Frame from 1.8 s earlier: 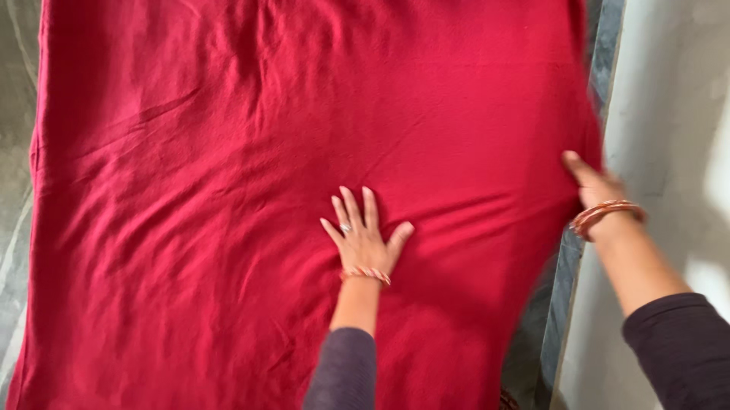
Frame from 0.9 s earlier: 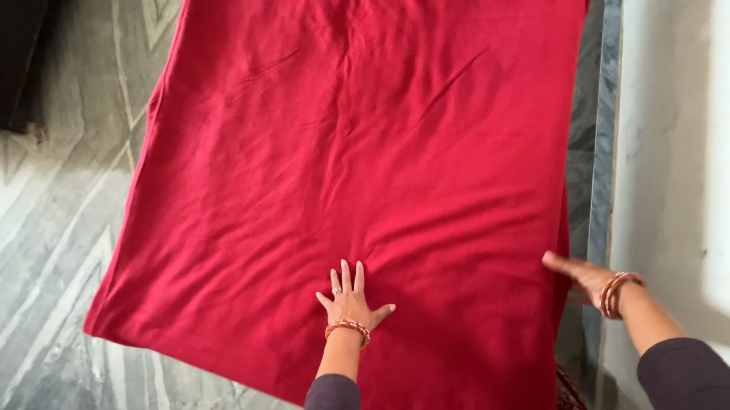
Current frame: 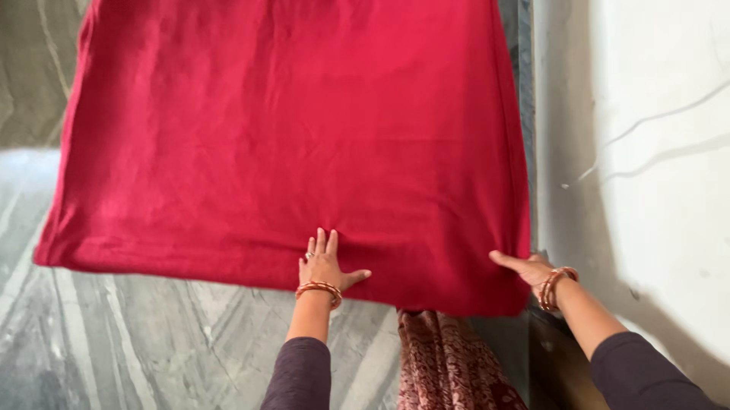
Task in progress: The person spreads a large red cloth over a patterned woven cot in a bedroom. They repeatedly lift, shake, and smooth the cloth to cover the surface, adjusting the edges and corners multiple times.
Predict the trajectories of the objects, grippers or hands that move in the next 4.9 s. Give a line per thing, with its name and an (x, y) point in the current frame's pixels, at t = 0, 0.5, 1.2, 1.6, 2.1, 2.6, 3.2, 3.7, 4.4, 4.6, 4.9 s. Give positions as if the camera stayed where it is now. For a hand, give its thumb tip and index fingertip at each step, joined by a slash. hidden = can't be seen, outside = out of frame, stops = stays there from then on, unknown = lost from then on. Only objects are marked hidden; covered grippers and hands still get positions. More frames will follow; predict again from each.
large red cloth: (297, 120) (307, 142) (235, 142) (235, 142) (235, 142) (208, 97) (166, 111) (289, 133) (255, 113) (247, 88) (261, 82)
left hand: (369, 276)/(331, 227) (357, 281)/(334, 239) (309, 271)/(293, 235) (269, 277)/(244, 244) (227, 252)/(190, 240) (172, 219)/(151, 215) (108, 250)/(105, 252) (138, 234)/(135, 235) (139, 134)/(143, 141) (125, 138)/(128, 144) (155, 136)/(153, 140)
right hand: (492, 260)/(525, 260) (534, 273)/(553, 247) (385, 265)/(378, 215) (425, 242)/(413, 190) (362, 194)/(368, 159) (232, 219)/(238, 184) (196, 245)/(214, 208) (250, 277)/(265, 267) (172, 141)/(194, 107) (179, 138)/(212, 109) (193, 116)/(246, 109)

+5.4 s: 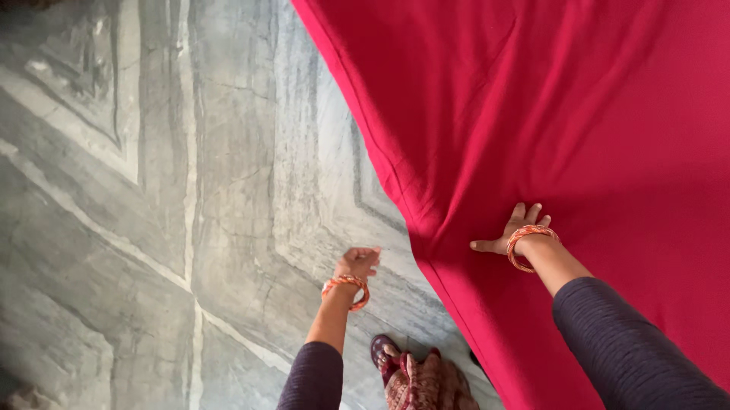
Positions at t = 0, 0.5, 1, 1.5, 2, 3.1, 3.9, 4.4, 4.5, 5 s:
large red cloth: (559, 165) (547, 119) (544, 100) (533, 84) (487, 59) outside outside outside outside outside
left hand: (379, 249)/(374, 255) (373, 186)/(359, 190) (367, 160)/(350, 172) (345, 184)/(341, 185) (336, 133)/(335, 141) (281, 19)/(284, 28) outside outside outside outside
right hand: (472, 247)/(522, 203) (464, 164)/(483, 163) (432, 185)/(448, 138) (410, 150)/(430, 108) (393, 149)/(413, 118) outside outside outside outside outside

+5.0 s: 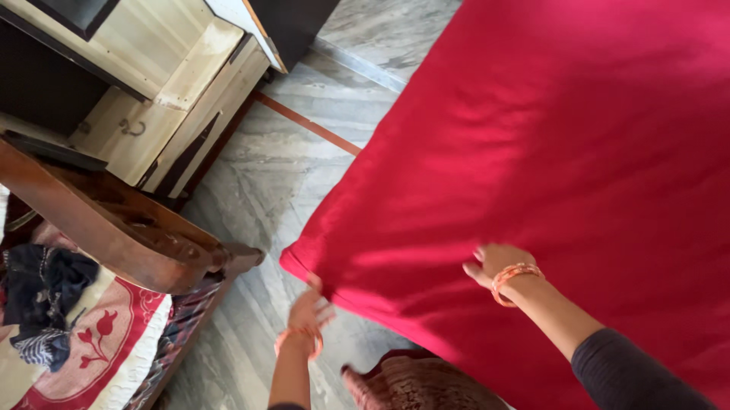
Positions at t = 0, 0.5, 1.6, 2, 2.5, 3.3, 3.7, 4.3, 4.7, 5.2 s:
large red cloth: (559, 194) (529, 178) (576, 179) (576, 179) (572, 176) (559, 153) (576, 154) (638, 153) (656, 173) (645, 179)
left hand: (316, 281)/(318, 292) (270, 247)/(270, 261) (334, 194)/(325, 197) (386, 118)/(374, 124) (414, 72)/(401, 100) (407, 32)/(396, 43) outside outside outside outside
right hand: (467, 265)/(485, 255) (403, 170)/(430, 148) (390, 155)/(428, 136) (466, 118)/(479, 124) (460, 105)/(496, 123) (475, 128)/(527, 143) (476, 130)/(526, 147) (623, 73)/(624, 83) (613, 56)/(645, 61) (640, 72)/(665, 74)

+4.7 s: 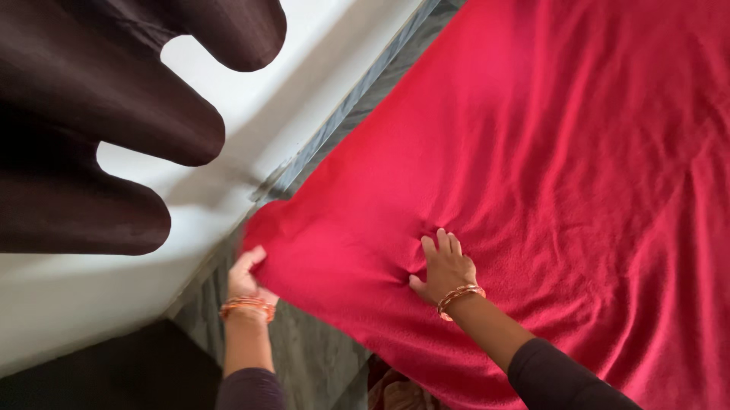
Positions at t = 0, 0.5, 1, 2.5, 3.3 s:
large red cloth: (553, 194) (550, 174) (567, 133) stops
left hand: (261, 244)/(270, 237) (245, 242)/(243, 272) (352, 211)/(323, 182) (468, 295)/(461, 234) unknown
right hand: (412, 279)/(429, 234) (439, 249)/(450, 213) (496, 218)/(537, 191) outside unknown

